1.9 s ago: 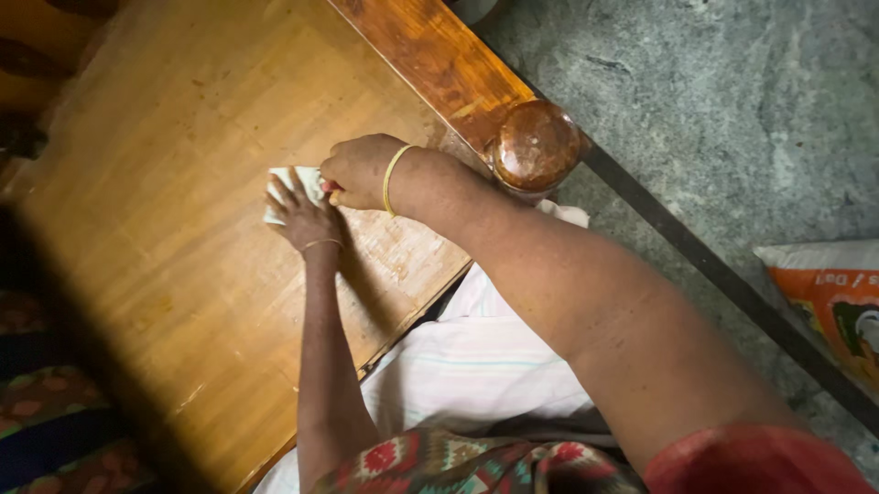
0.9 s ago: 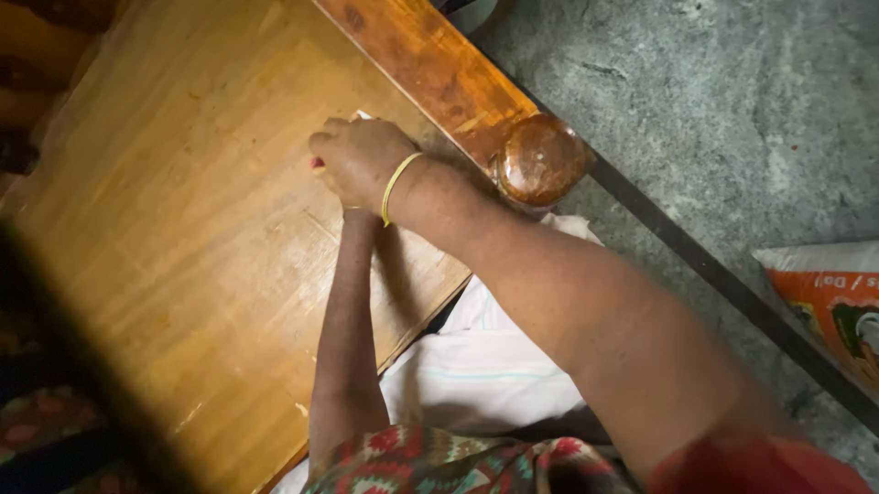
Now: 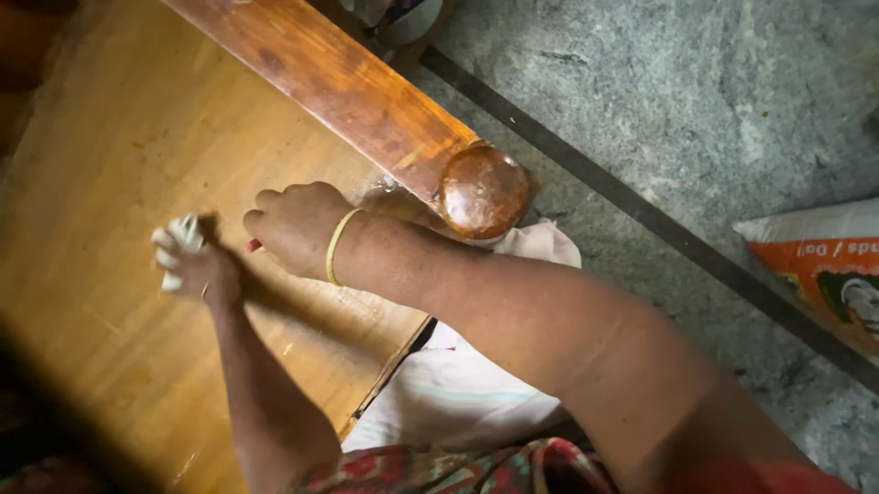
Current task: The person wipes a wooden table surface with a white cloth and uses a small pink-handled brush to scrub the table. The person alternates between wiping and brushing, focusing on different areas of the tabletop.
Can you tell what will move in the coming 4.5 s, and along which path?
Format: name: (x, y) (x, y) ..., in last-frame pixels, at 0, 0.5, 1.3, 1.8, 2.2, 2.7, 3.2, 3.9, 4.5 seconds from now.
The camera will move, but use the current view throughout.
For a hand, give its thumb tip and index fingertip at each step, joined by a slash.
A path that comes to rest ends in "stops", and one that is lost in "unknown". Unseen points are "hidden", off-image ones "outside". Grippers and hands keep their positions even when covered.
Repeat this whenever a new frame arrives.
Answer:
white cloth: (179, 250) (183, 377) (380, 193) (301, 284) (310, 309) (372, 306) (400, 320) (264, 410) (392, 316)
small pink-handled brush: (254, 246) (248, 232) (256, 239) (262, 248) (269, 243) (274, 241) (275, 243) (276, 250) (283, 257)
left hand: (205, 231)/(178, 230) (194, 344)/(152, 363) (430, 227)/(410, 197) (343, 267)/(315, 249) (339, 299)/(303, 282) (399, 297)/(375, 268) (440, 314)/(411, 279) (296, 395)/(267, 387) (437, 290)/(424, 276)
right hand: (271, 248)/(267, 232) (265, 231)/(263, 223) (272, 242)/(266, 238) (278, 252)/(276, 244) (280, 252)/(278, 242) (284, 250)/(288, 240) (289, 253)/(284, 241) (287, 262)/(285, 247) (292, 271)/(291, 255)

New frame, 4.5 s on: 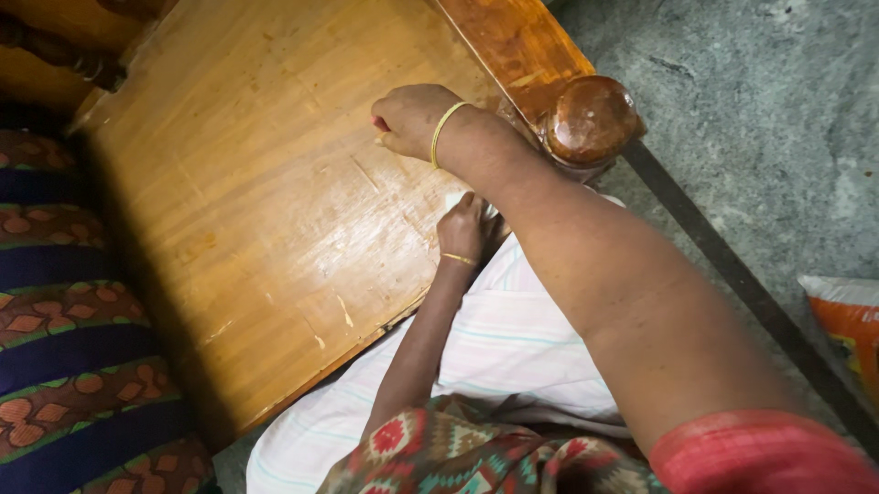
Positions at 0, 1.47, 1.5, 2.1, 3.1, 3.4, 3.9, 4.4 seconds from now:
white cloth: (464, 204) (389, 189) (387, 187) (375, 170) (407, 67) (335, 233) (418, 153) (449, 183)
small pink-handled brush: (380, 123) (372, 156) (371, 155) (339, 233) (314, 183) (321, 181) (343, 183) (345, 177)
left hand: (494, 216)/(488, 198) (429, 173)/(411, 169) (428, 167)/(407, 162) (342, 214)/(354, 200) (327, 203)/(323, 186) (333, 200)/(331, 184) (350, 201)/(350, 186) (350, 194)/(353, 179)
right hand: (385, 139)/(386, 126) (365, 171)/(365, 160) (364, 169)/(362, 159) (356, 240)/(324, 223) (413, 94)/(412, 81) (368, 267)/(365, 264) (436, 172)/(435, 174) (467, 191)/(456, 183)

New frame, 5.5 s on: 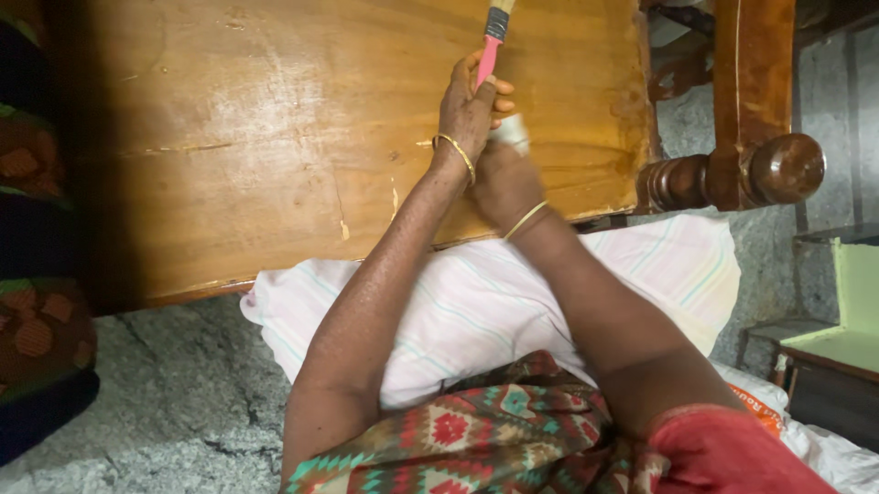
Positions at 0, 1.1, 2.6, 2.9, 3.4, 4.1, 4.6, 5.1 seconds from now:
white cloth: (510, 134) (416, 161) (554, 73) (521, 110) (525, 99) (511, 86) (513, 91) (523, 156)
small pink-handled brush: (490, 51) (479, 54) (481, 97) (484, 100) (470, 116) stops
left hand: (486, 83)/(481, 57) (478, 79)/(474, 56) (487, 122)/(474, 85) (480, 135)/(470, 101) (472, 164)/(467, 117) (468, 156)/(463, 116) (478, 172)/(460, 116) (474, 182)/(454, 111)
right hand: (474, 171)/(471, 159) (435, 173)/(433, 156) (541, 89)/(544, 73) (519, 109)/(518, 92) (542, 91)/(540, 64) (531, 77)/(529, 47) (529, 118)/(504, 95) (510, 179)/(512, 155)

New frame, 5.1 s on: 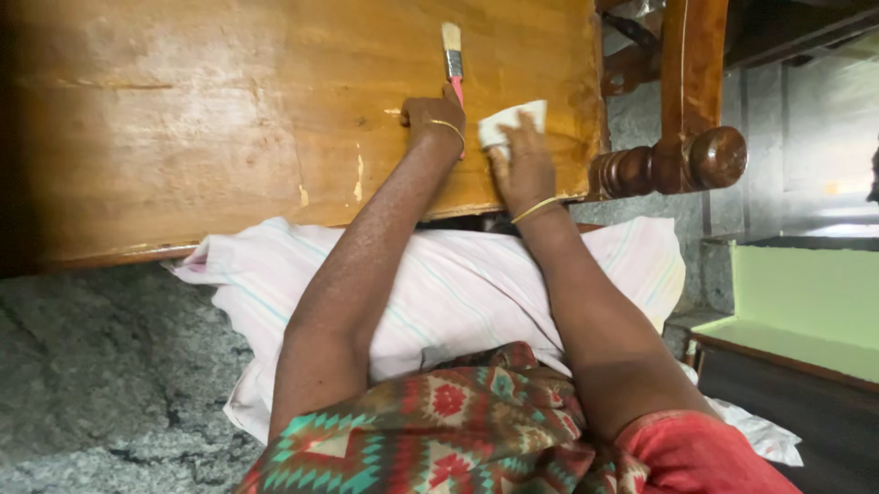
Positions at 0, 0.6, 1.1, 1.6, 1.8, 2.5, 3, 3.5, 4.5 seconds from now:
white cloth: (512, 126) (525, 111) (481, 116) (475, 135) (486, 135) (503, 125) (476, 125) (535, 55) (564, 24)
left hand: (458, 155)/(442, 82) (445, 149)/(432, 72) (444, 138)/(442, 76) (441, 147)/(440, 80) (440, 142)/(446, 79) (436, 112)/(443, 72) (435, 122)/(443, 74) (450, 104)/(472, 58) (432, 147)/(455, 64)
right hand: (497, 151)/(501, 126) (538, 122)/(524, 118) (492, 131)/(486, 126) (491, 134)/(476, 125) (501, 136)/(492, 128) (520, 132)/(509, 117) (483, 149)/(471, 144) (525, 87)/(519, 69) (565, 71)/(552, 31)

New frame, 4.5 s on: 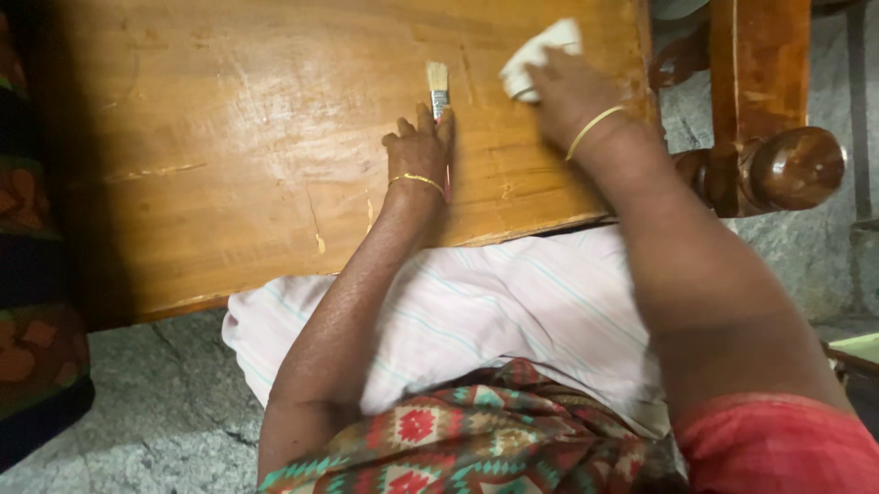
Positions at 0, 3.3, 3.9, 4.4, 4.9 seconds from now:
white cloth: (540, 58) outside (765, 27) (781, 80) (764, 159)
small pink-handled brush: (442, 123) (451, 93) (447, 93) (443, 92) (437, 95)
left hand: (433, 194)/(442, 113) (451, 129)/(454, 90) (447, 144)/(447, 100) (439, 121)/(442, 99) (432, 130)/(439, 105)
right hand: (550, 103)/(530, 66) outside (739, 58)/(767, 43) (753, 104)/(769, 89) (726, 181)/(724, 176)

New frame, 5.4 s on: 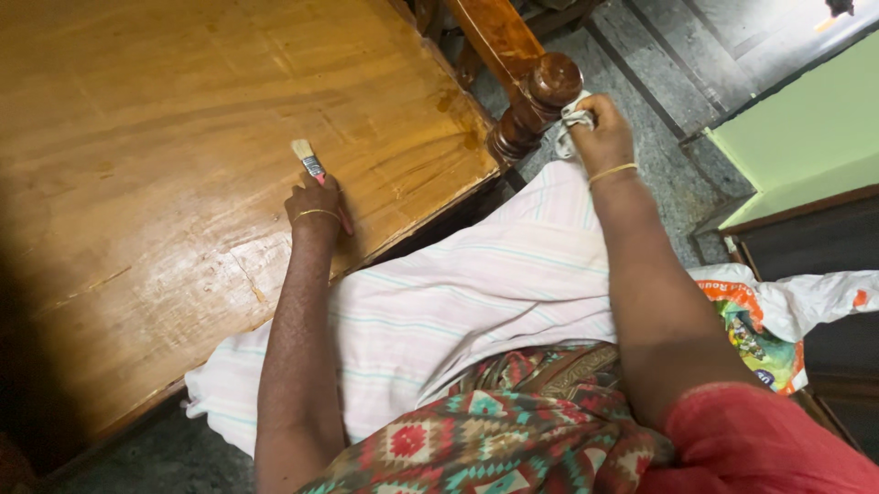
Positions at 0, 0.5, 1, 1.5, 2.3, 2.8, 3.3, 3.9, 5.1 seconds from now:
white cloth: (573, 123) (550, 155) (514, 178) (441, 108) (424, 71) (387, 97) (418, 86) (408, 76) (318, 133)
small pink-handled brush: (321, 181) (313, 183) (319, 184) (334, 200) (335, 204) (334, 210) (331, 204) (364, 207) (357, 188)
left hand: (335, 207)/(326, 186) (337, 222)/(319, 187) (323, 207)/(323, 187) (343, 228)/(330, 198) (356, 252)/(336, 198) (350, 239)/(333, 209) (355, 247)/(333, 201) (366, 233)/(365, 202) (342, 154)/(321, 122)
right hand: (574, 122)/(578, 113) (553, 152)/(556, 137) (520, 182)/(509, 172) (453, 102)/(451, 96) (428, 69)/(426, 63) (398, 132)/(387, 119) (410, 117)/(399, 106) (389, 102)/(382, 92) (356, 184)/(343, 179)

